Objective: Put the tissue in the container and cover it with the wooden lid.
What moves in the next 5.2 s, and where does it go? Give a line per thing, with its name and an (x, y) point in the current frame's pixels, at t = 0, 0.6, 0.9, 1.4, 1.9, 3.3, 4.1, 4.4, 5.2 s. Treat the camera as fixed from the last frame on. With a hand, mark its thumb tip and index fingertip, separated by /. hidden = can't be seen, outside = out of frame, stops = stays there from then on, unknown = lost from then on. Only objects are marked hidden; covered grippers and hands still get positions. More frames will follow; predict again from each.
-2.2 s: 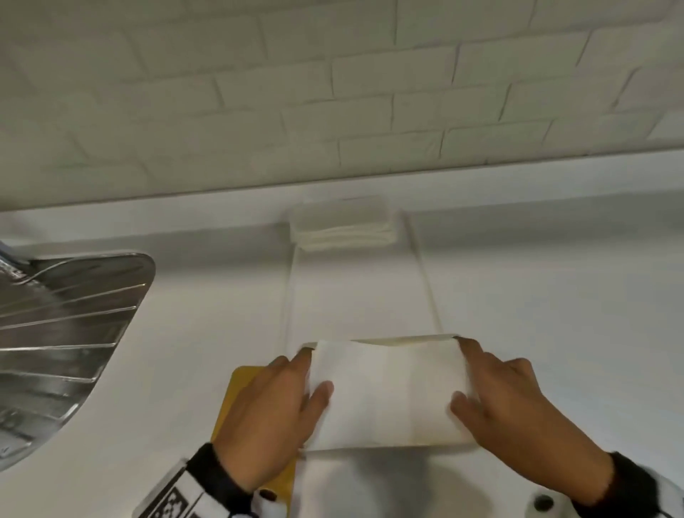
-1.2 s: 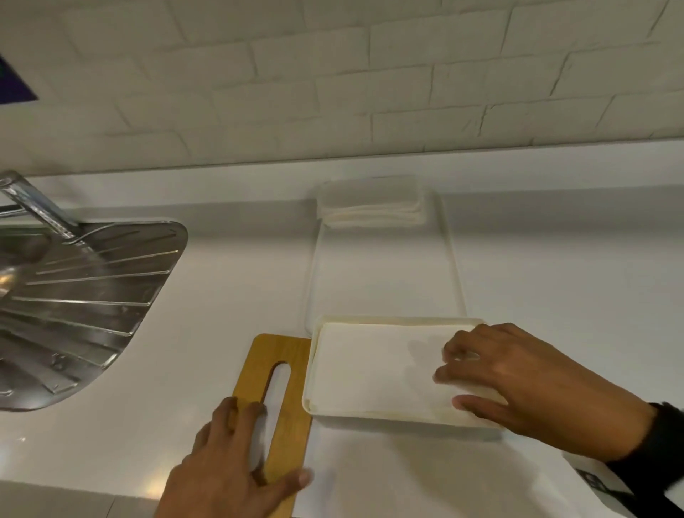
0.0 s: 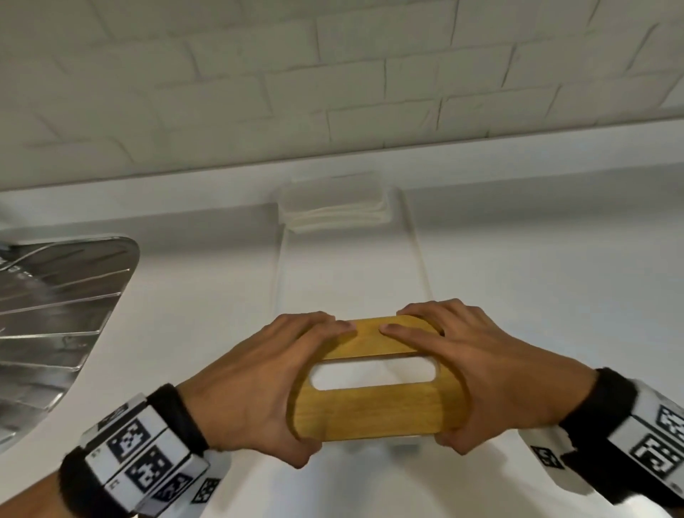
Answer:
white tissue stack: (376, 374) (376, 374) (376, 374) (369, 379) (369, 380) (369, 383) (368, 385) (372, 385) (379, 375)
left hand: (317, 460)/(356, 328) (332, 447)/(343, 324) (345, 381)/(354, 354) (357, 380)/(369, 375) (327, 392)/(337, 400) (339, 397)/(328, 400) (328, 386)/(330, 396) (333, 391)/(336, 397) (344, 344)/(342, 362)
right hand: (441, 453)/(380, 326) (421, 462)/(386, 332) (403, 381)/(380, 378) (388, 383)/(396, 386) (404, 380)/(392, 385) (385, 382)/(409, 382) (381, 394)/(395, 392) (377, 364)/(383, 372) (408, 354)/(406, 366)

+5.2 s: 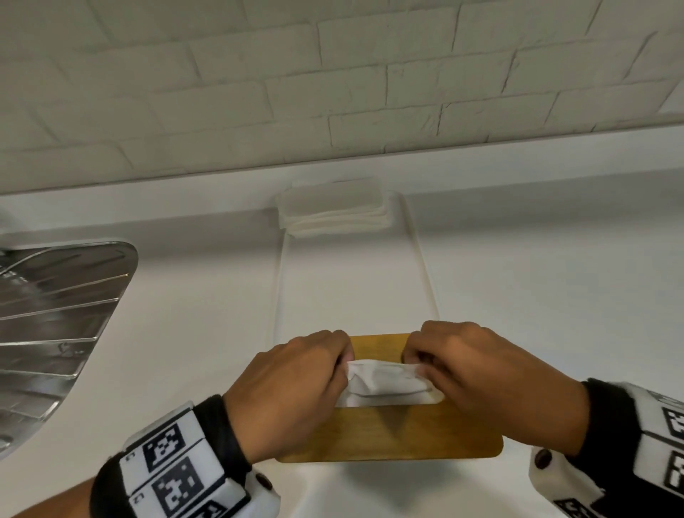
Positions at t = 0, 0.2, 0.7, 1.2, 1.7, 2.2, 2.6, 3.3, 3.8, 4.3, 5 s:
white tissue stack: (385, 382) (384, 391) (382, 393) (373, 392) (384, 392) (379, 387) (380, 388) (387, 381) (379, 385) (379, 378) (376, 374)
left hand: (349, 350)/(348, 369) (359, 372)/(348, 369) (349, 393)/(340, 399) (358, 381)/(353, 392) (374, 378)/(359, 380) (351, 368)/(343, 370) (361, 381)/(337, 368) (349, 380)/(330, 364) (315, 381)/(321, 376) (314, 364)/(312, 372) (307, 359)/(304, 368)
right hand: (414, 360)/(412, 373) (417, 374)/(424, 379) (412, 383)/(415, 392) (411, 393)/(403, 416) (413, 380)/(384, 398) (413, 406)/(400, 415) (417, 380)/(397, 393) (435, 354)/(405, 352) (440, 379)/(430, 367) (450, 357)/(438, 348) (445, 338)/(440, 351)

